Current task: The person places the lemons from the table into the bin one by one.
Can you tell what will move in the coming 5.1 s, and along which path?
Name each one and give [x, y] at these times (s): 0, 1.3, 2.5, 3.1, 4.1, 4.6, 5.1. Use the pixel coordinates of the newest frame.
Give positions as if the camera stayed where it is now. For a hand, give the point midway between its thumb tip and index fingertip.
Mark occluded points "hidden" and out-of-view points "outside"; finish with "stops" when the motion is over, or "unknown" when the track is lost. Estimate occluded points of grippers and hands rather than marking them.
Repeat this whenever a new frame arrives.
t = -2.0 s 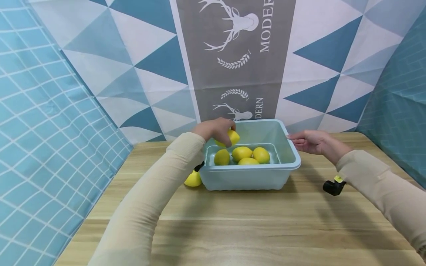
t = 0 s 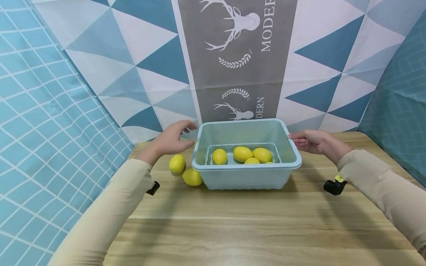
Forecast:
yellow lemon: [193, 177] [193, 177] [195, 180] [192, 187] [190, 195] [192, 196] [188, 193]
left hand: [191, 135] [186, 167] [195, 179] [191, 189] [187, 199] [190, 199] [185, 196]

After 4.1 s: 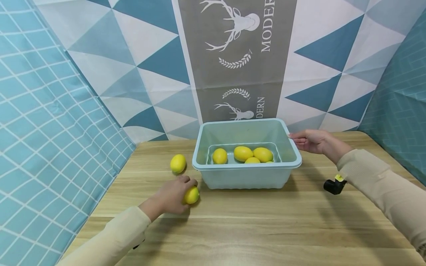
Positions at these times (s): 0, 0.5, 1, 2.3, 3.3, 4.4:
yellow lemon: [190, 194] [193, 195] [188, 192] [179, 171] [178, 165] [181, 158]
left hand: [188, 198] [191, 198] [186, 195] [175, 176] [174, 168] [176, 162]

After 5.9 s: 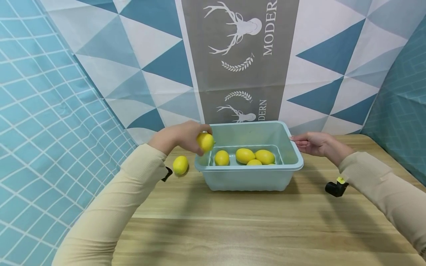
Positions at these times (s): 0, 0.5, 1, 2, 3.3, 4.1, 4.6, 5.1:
yellow lemon: [205, 142] [214, 138] [222, 137] [236, 134] [232, 162] stops
left hand: [202, 145] [212, 142] unknown

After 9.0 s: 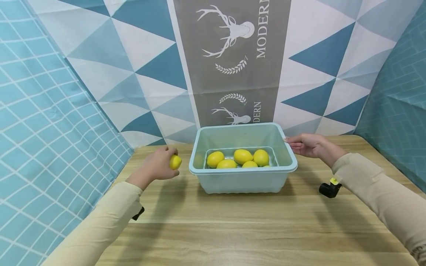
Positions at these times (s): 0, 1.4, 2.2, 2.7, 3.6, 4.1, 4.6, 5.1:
yellow lemon: [174, 162] [177, 155] [189, 146] [198, 140] [215, 134] [222, 132] [226, 142] [229, 154]
left hand: [172, 165] [174, 160] [185, 149] [196, 143] [216, 136] [225, 134] [230, 133] [224, 133]

